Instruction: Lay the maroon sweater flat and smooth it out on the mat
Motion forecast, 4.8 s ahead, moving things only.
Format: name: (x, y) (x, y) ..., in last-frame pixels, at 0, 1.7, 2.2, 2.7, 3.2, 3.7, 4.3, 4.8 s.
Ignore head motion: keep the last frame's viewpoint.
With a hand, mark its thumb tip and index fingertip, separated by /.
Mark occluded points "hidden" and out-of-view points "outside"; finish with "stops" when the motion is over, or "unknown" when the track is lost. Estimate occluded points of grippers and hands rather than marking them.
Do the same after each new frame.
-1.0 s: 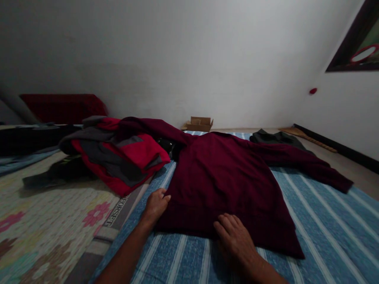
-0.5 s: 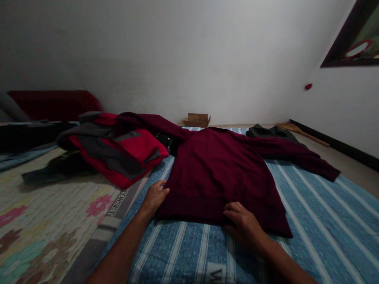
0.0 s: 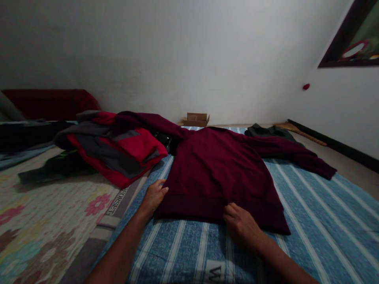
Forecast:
maroon sweater: (216, 168) (218, 167) (217, 168) (214, 163) (212, 160) stops
left hand: (169, 188)/(169, 181) (160, 185)/(168, 179) (195, 160)/(195, 156) (195, 163)/(196, 157) (196, 164)/(197, 157) (199, 164)/(197, 158) stops

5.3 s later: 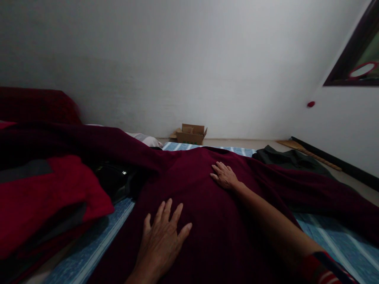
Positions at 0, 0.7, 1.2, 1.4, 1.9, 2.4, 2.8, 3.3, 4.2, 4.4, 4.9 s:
maroon sweater: (208, 205) (208, 206) (206, 204) (208, 203) (213, 201) (208, 200) (204, 201) (203, 200) (216, 223) (217, 228) (217, 231)
right hand: (211, 174)/(212, 166) (209, 173)/(210, 168) (209, 173)/(209, 169) (209, 172)/(211, 171) (209, 172)/(208, 165) (209, 172)/(211, 167) (208, 172)/(210, 165) (211, 174)/(214, 167) (313, 264)/(309, 263) (315, 275)/(313, 277) outside

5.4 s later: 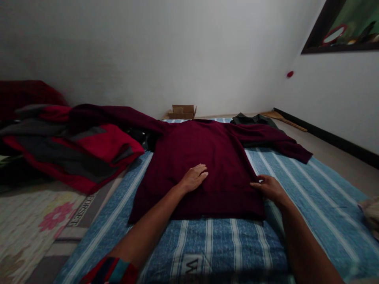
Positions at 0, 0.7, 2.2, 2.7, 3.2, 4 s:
left hand: (207, 173)/(208, 169) (143, 202)/(146, 193) (143, 204)/(138, 201) (143, 204)/(137, 200) unknown
right hand: (250, 183)/(252, 182) (257, 199)/(257, 195) (254, 205)/(258, 189) (254, 194)/(260, 194) (255, 190)/(258, 198) (257, 190)/(258, 196)

